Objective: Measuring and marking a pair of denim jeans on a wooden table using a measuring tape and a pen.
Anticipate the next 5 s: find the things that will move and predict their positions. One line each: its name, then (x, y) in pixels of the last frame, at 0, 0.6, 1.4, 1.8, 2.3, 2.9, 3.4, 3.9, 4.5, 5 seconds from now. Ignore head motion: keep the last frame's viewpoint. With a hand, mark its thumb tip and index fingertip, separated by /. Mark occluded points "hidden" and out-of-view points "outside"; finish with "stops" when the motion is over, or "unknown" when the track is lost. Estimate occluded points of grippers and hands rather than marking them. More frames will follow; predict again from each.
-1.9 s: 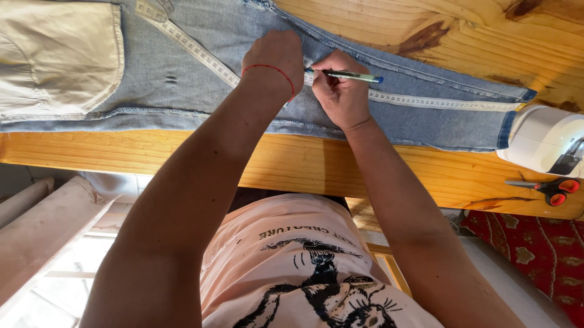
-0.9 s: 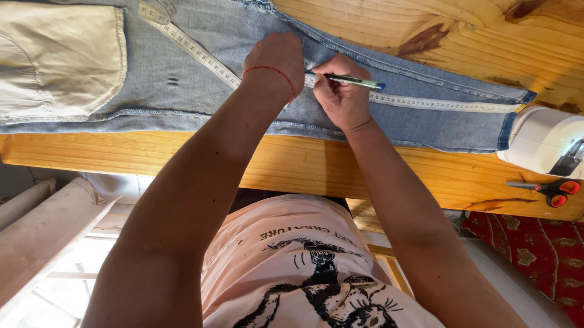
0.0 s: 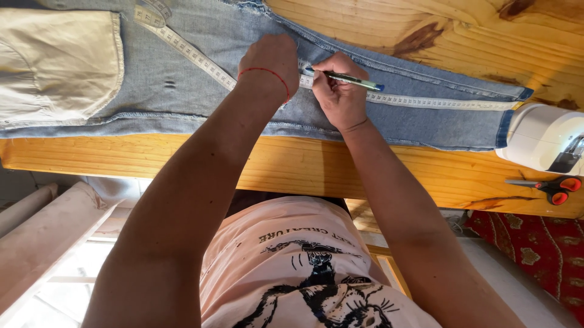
white measuring tape: (305, 82) (305, 83) (314, 85) (310, 73) (309, 56) (312, 57) (315, 58) (308, 82) stops
ballpoint pen with blue end: (347, 78) (383, 95) (471, 131) (468, 131) (479, 125) (484, 123) (486, 122) (485, 121) stops
left hand: (275, 85)/(285, 73) (275, 82)/(282, 77) (287, 80)/(274, 83) (285, 71)/(268, 75) (293, 53)/(283, 52) (297, 55)/(285, 54) (298, 56)/(287, 53) (296, 81)/(282, 83) stops
right hand: (319, 70)/(314, 72) (370, 68)/(364, 54) (486, 132)/(527, 108) (483, 132)/(528, 105) (484, 119)/(527, 99) (509, 109)/(516, 105) (534, 106)/(492, 122) (532, 106)/(490, 122) (533, 105)/(493, 122) (503, 111)/(515, 106)

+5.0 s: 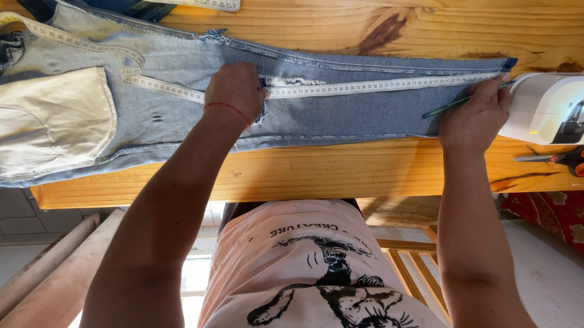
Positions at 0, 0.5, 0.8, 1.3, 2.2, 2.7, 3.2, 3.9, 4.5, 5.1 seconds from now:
ballpoint pen with blue end: (464, 100) (464, 102) (465, 100) (463, 103) (486, 97) (502, 84) (497, 106) (457, 130) (459, 127) (459, 126)
right hand: (485, 86)/(495, 79) (473, 89)/(500, 71) (508, 76)/(473, 101) (468, 100)/(508, 76) (501, 91)/(501, 89) (519, 93)/(516, 78) (500, 115)/(507, 101) (455, 118)/(489, 99) (456, 116)/(496, 100) (457, 117)/(478, 110)

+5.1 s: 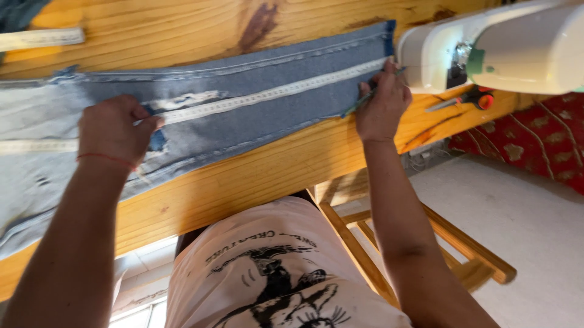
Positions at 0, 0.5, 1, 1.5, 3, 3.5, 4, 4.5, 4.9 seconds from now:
white measuring tape: (176, 116) (181, 114) (181, 114) (182, 114) (172, 93) (171, 94) (169, 94) (168, 94) (174, 91)
ballpoint pen with blue end: (369, 95) (371, 93) (375, 89) (389, 61) (406, 31) (409, 32) (405, 31) (404, 36) (411, 27)
left hand: (162, 119)/(149, 123) (165, 117)/(154, 123) (166, 118)/(154, 123) (165, 118)/(152, 124) (154, 96)/(138, 103) (154, 96)/(137, 103) (153, 98)/(136, 104) (152, 98)/(139, 99) (156, 95)/(137, 104)
right hand: (364, 87)/(379, 76) (369, 88)/(385, 60) (376, 85)/(384, 66) (398, 70)/(395, 54) (401, 34)/(405, 34) (397, 28)/(407, 30) (395, 29)/(404, 31) (405, 26)/(410, 29) (394, 35)/(412, 23)

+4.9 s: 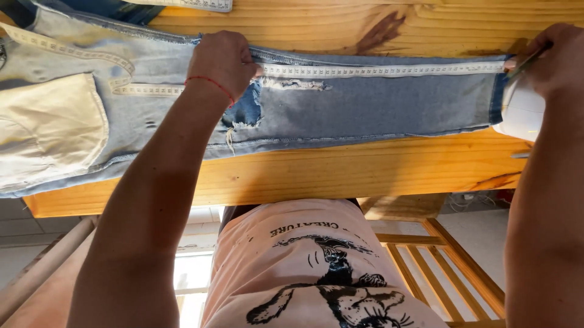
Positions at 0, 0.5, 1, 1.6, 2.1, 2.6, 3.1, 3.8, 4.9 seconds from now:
white measuring tape: (271, 70) (272, 70) (272, 69) (274, 68) (275, 67) (274, 68) (274, 67) (268, 62) (251, 62)
ballpoint pen with blue end: (527, 62) (527, 59) (525, 57) (523, 55) (521, 58) (522, 57) (520, 61) (520, 83) (267, 208)
left hand: (260, 70)/(244, 74) (260, 69)/(246, 70) (259, 68)/(242, 74) (259, 68)/(243, 71) (260, 68)/(246, 71) (261, 68)/(245, 70) (262, 67)/(247, 70) (255, 61)/(243, 58) (217, 43)/(206, 33)
right hand: (503, 66)/(531, 59) (508, 59)/(523, 61) (513, 62)/(520, 60) (512, 59)/(523, 59) (518, 61)/(523, 58) (523, 64)/(523, 57) (528, 61)/(522, 56) (531, 83)/(531, 77) (264, 199)/(263, 197)

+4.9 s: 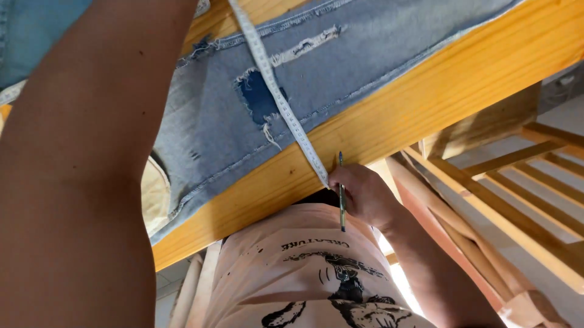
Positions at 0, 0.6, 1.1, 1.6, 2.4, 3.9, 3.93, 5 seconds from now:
white measuring tape: (260, 59) (274, 56) (273, 59) (278, 73) (279, 77) (283, 85) stops
ballpoint pen with blue end: (341, 193) (344, 193) (341, 192) (339, 198) (346, 194) (391, 100) (376, 93) (326, 70)
right hand: (333, 185)/(332, 184) (339, 187)/(336, 183) (341, 190)/(335, 187) (342, 195)/(332, 195) (356, 194)/(339, 190) (350, 93)/(337, 87) (335, 88)/(330, 81) (297, 78)/(291, 78)

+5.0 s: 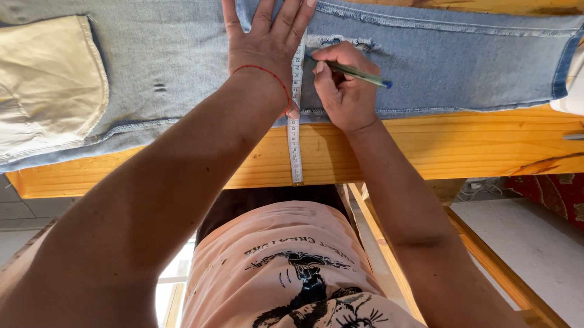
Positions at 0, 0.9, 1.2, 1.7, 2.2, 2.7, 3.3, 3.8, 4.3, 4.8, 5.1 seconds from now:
ballpoint pen with blue end: (351, 71) (347, 96) (343, 97) (345, 92) (351, 86) (353, 78) (350, 63) (351, 56) (355, 49) (360, 16) (363, 15)
right hand: (321, 63)/(314, 59) (315, 102)/(309, 105) (315, 104)/(306, 104) (313, 94)/(307, 95) (316, 86)/(311, 86) (316, 82)/(312, 84) (314, 69)/(313, 74) (317, 60)/(313, 64) (321, 52)/(315, 54) (323, 24)/(320, 31) (327, 17)/(321, 21)

